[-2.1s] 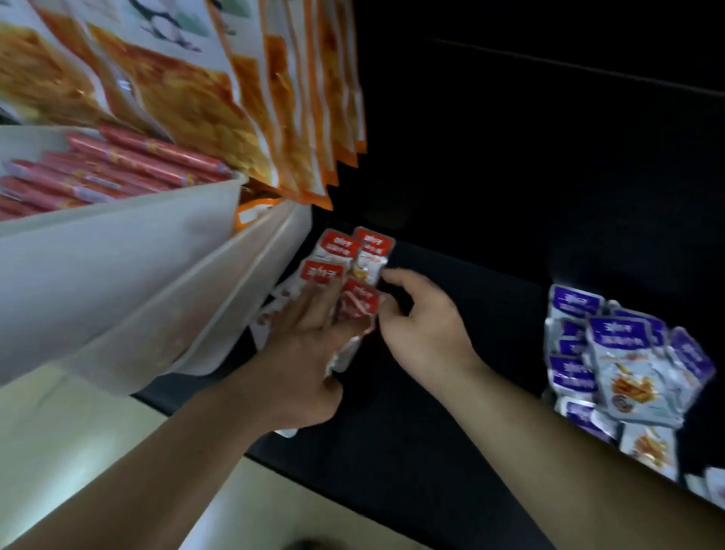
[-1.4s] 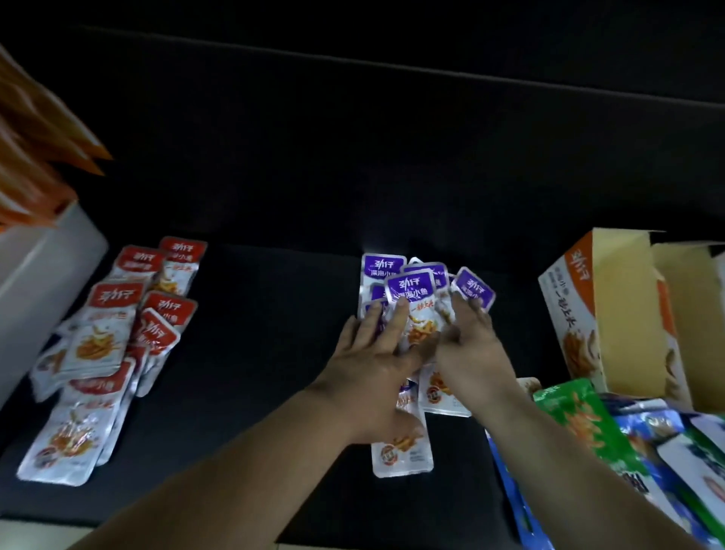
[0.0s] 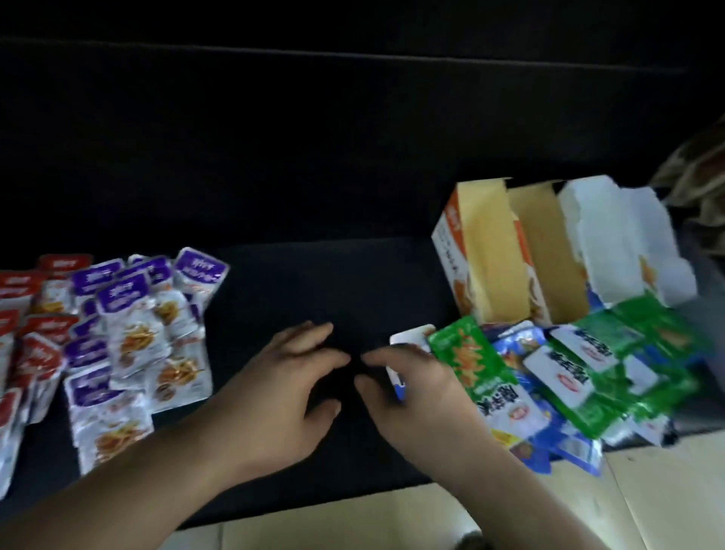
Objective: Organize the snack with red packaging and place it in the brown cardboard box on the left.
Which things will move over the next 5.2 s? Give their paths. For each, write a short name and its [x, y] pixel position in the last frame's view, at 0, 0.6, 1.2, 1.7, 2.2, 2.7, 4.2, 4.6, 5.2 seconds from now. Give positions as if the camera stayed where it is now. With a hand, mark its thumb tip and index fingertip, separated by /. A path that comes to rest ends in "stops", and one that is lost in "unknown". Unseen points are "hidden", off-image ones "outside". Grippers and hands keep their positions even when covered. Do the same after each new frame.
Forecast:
small stack of blue snack packets: [408, 357] [431, 393] [376, 392] [325, 342] [320, 339] [294, 325] [310, 285] stops
green snack packet: [487, 380] [455, 365] [412, 357] [391, 312] [380, 302] [375, 300] [394, 274] stops
blue snack packet: hidden hidden [501, 358] [501, 358] [501, 358] [501, 358] [503, 357] [476, 361] [373, 378]
blue snack packet: hidden hidden hidden hidden hidden hidden hidden [440, 402] [364, 383]
left hand: [346, 394]/[358, 341] [454, 435]/[467, 359] [375, 446]/[383, 393] [333, 398]/[325, 360] [339, 400]/[311, 354] [312, 379]/[289, 336] [486, 393]/[464, 336] [449, 378]/[448, 360] [389, 331]/[380, 275]
right hand: [358, 379]/[358, 359] [482, 436]/[473, 398] [405, 432]/[408, 398] [380, 365]/[377, 331] [392, 341]/[374, 308] [356, 342]/[358, 324] [532, 406]/[524, 370] [519, 392]/[523, 347] [438, 345]/[445, 347]

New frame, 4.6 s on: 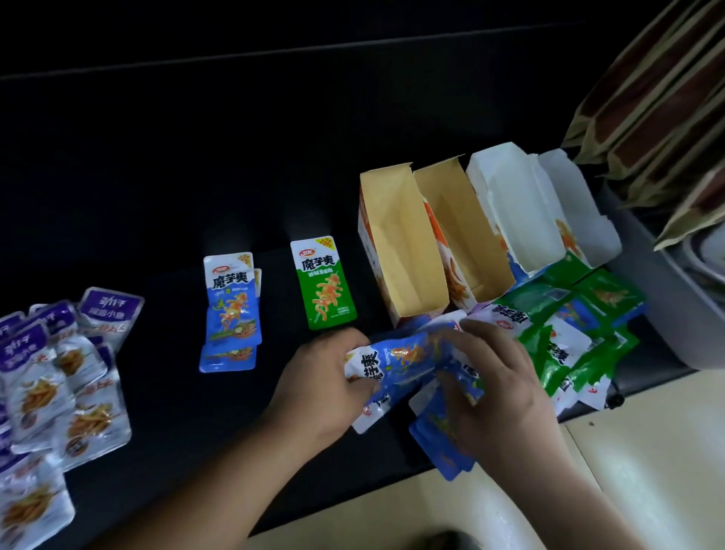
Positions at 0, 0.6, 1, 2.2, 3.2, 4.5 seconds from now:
blue snack packet: hidden [342, 341] [359, 331] [252, 301] [240, 279] [240, 279]
blue snack packet: [399, 358] [281, 398] [274, 348] [141, 327] [216, 304] hidden
blue snack packet: [383, 403] [291, 399] [291, 399] [291, 399] [295, 381] [183, 327]
blue snack packet: hidden hidden [345, 401] [345, 401] [345, 401] [352, 384]
left hand: [377, 380]/[372, 361] [291, 345]/[278, 286] [272, 350]/[269, 324] [109, 300]/[97, 272] [198, 321]/[181, 305] [164, 346]/[170, 336]
right hand: [448, 382]/[444, 336] [344, 351]/[353, 352] [345, 340]/[350, 341] [230, 308]/[244, 308] [313, 360]/[305, 331] [356, 396]/[330, 345]

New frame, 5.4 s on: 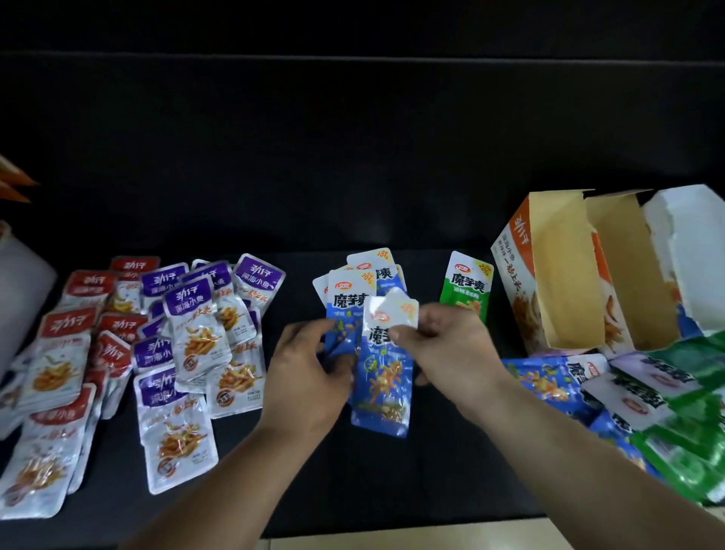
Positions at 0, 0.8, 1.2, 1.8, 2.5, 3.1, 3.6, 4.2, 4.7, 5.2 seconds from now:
blue snack packet: [349, 308] [355, 294] stops
blue snack packet: [385, 363] [363, 358] [368, 352] [366, 369] [373, 355] stops
blue snack packet: [555, 380] [555, 380] [555, 380] [555, 380] [603, 390] [650, 398] [637, 392] [362, 394] [347, 394] [347, 381]
bunch of green snack packets: hidden hidden hidden [670, 419] [670, 419] [671, 401] [675, 374] [502, 406] [452, 394] [471, 382]
left hand: [346, 354]/[337, 320] [353, 359]/[340, 311] [359, 359]/[356, 313] [356, 359]/[346, 316] [545, 414]/[531, 356] [561, 404]/[562, 391] [583, 404]/[568, 383] [357, 419]/[358, 413] [354, 424]/[322, 366] [471, 387]/[460, 349]
right hand: [394, 328]/[402, 335] [370, 335]/[382, 292] [381, 341]/[382, 300] [407, 351]/[404, 330] [664, 460]/[675, 418] [699, 415]/[663, 363] outside [534, 376]/[529, 400] [478, 371]/[471, 378] [496, 369]/[477, 356]

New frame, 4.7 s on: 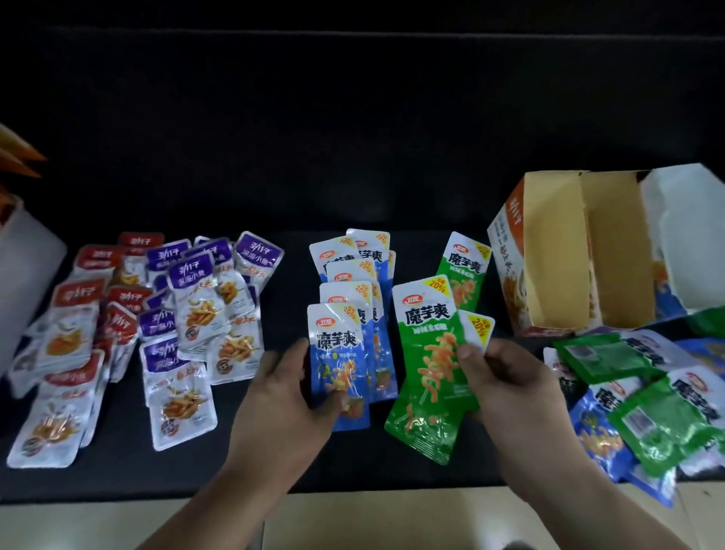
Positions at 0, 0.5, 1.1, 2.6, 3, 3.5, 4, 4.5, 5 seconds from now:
bunch of green snack packets: [436, 365] [454, 353] [490, 291] [634, 298] stops
green snack packet: [617, 355] [617, 355] [617, 355] [689, 339] [594, 396] [470, 309] [469, 315] stops
green snack packet: [668, 417] [668, 417] [668, 417] [682, 383] [598, 395] [493, 315] [500, 308] stops
bunch of blue snack packets: [600, 429] [600, 429] [600, 429] [600, 429] [600, 429] [600, 429] [622, 430] [599, 389] [554, 389]
left hand: [345, 393]/[316, 339] [453, 358]/[445, 323] [466, 299]/[445, 279] [685, 370]/[676, 377] [644, 440]/[642, 383] [504, 311]/[496, 303] [633, 483]/[590, 440] [588, 407]/[591, 404] [537, 400]/[546, 399]
right hand: [463, 346]/[455, 351] [480, 343]/[462, 330] [547, 363]/[543, 360] outside [620, 405]/[635, 392] [649, 400]/[646, 404] [609, 432]/[655, 430] [653, 417]/[637, 413] [583, 404]/[580, 415]

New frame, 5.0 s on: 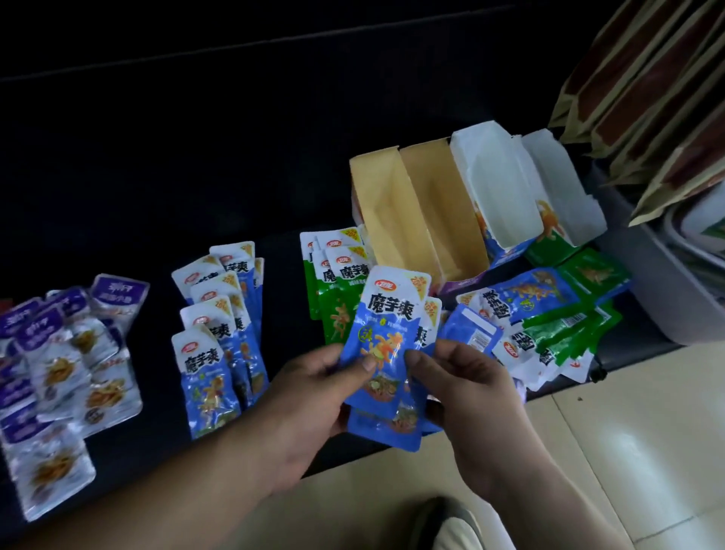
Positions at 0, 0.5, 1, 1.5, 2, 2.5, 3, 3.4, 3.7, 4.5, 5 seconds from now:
bunch of blue snack packets: [389, 352] [203, 403] [216, 416] [195, 398] stops
blue snack packet: hidden [456, 357] [456, 357] [456, 357] [459, 350] [428, 335] [387, 356] [419, 354] [440, 360] [446, 353] [405, 349]
blue snack packet: [426, 338] [426, 338] [426, 338] [426, 338] [426, 338] [420, 375] [393, 402] [390, 385] [386, 368] [376, 368] [368, 348]
blue snack packet: hidden [493, 394] [493, 394] [493, 394] [499, 373] [476, 375] [455, 334] hidden hidden hidden [441, 320]
left hand: [372, 366]/[385, 362] [197, 433]/[191, 423] [207, 427]/[174, 388] [316, 406]/[308, 361] [459, 372]/[419, 339] [419, 363]/[411, 360] [393, 371]/[391, 367] [408, 393]/[405, 358] [378, 363]/[388, 363] [360, 339]/[353, 334] [352, 322]/[357, 337]
right hand: [409, 359]/[410, 369] [278, 415]/[276, 400] [286, 399]/[288, 382] [351, 397]/[353, 377] [484, 385]/[491, 360] [474, 407]/[483, 362] [487, 382]/[487, 380] [420, 354]/[420, 341] [449, 357]/[449, 340] [468, 337]/[460, 328] [437, 347]/[423, 346]

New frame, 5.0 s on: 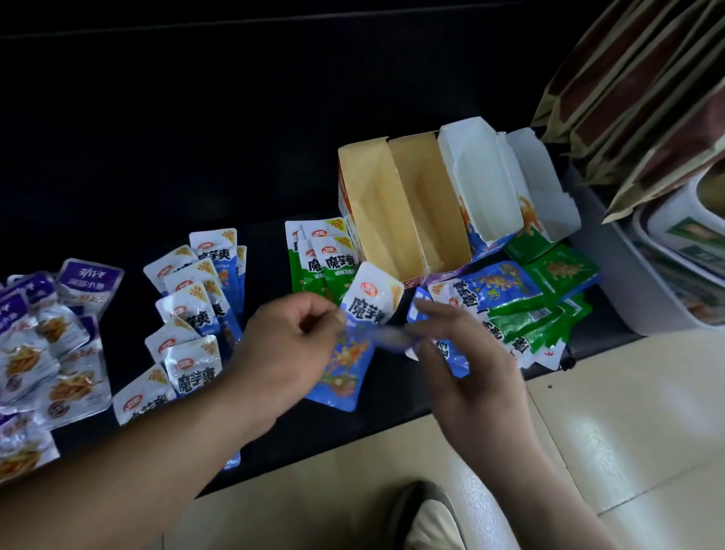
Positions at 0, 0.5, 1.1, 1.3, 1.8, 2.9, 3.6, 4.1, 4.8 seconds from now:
blue snack packet: [391, 337] [399, 351] [420, 353] [429, 349] [379, 382] [346, 341] [160, 433] [146, 420] [174, 390]
blue snack packet: [353, 337] [370, 355] [381, 356] [353, 345] [382, 355] [358, 320] [161, 428] [134, 407] [164, 390]
blue snack packet: [436, 331] [436, 331] [436, 331] [436, 331] [436, 331] [394, 342] [205, 414] [202, 404] [219, 396]
left hand: [338, 310]/[343, 325] [371, 344]/[378, 323] [370, 358]/[389, 333] [345, 345]/[358, 320] [380, 368]/[387, 341] [359, 332]/[363, 306] [192, 396]/[204, 382] [136, 379]/[134, 380] [162, 392]/[154, 357]
right hand: [422, 335]/[409, 334] [423, 359]/[399, 351] [427, 357]/[421, 322] [453, 350]/[450, 316] [426, 340]/[428, 341] [399, 314]/[416, 339] [221, 408]/[223, 387] [203, 407]/[199, 348] [209, 394]/[210, 341]

